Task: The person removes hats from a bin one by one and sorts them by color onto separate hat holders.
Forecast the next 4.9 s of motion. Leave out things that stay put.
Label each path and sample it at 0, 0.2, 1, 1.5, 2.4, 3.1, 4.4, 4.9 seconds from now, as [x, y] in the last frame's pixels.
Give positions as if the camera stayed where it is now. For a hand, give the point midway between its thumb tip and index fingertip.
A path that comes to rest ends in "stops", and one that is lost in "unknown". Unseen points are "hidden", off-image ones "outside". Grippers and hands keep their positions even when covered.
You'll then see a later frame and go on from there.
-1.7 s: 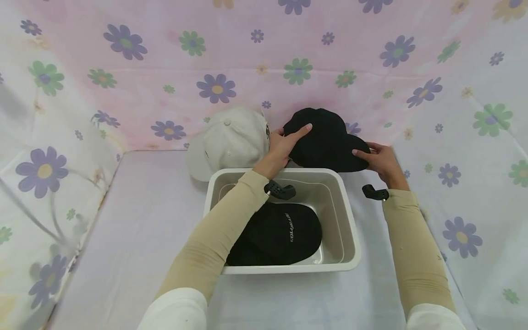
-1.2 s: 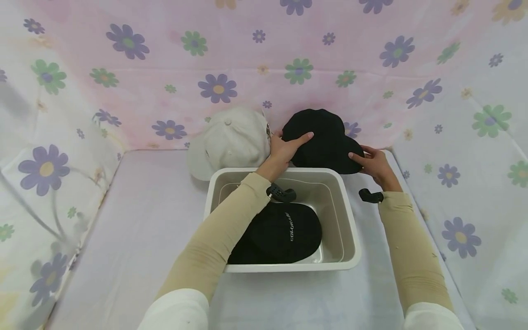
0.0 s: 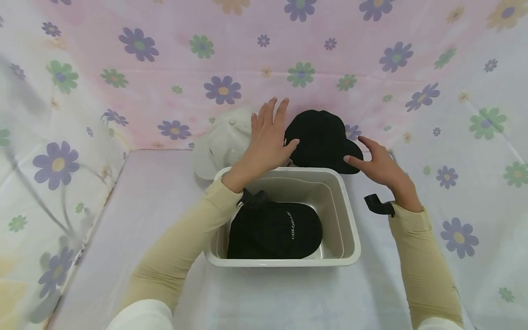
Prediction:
black baseball cap with white lettering: [274, 231] [274, 231] [274, 231] [274, 231] [273, 236] [274, 233] [297, 189] [355, 116]
left hand: [287, 120] [269, 123] [216, 185] [220, 206] unknown
right hand: [347, 146] [339, 150] [259, 194] [242, 228] [249, 234] [259, 224] [311, 170] [378, 96]

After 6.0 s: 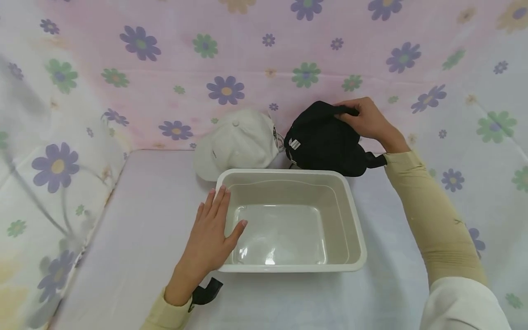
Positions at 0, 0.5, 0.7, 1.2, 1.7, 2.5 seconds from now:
right hand: [329, 110] [318, 120] [315, 124] [324, 123] [363, 129] [360, 148]

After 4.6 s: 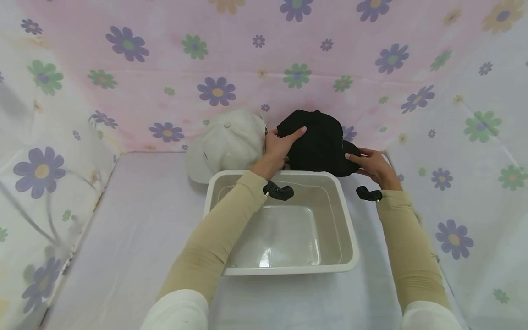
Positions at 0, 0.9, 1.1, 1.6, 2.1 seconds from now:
left hand: [284, 128] [288, 135] [289, 136] [291, 138] [292, 141]

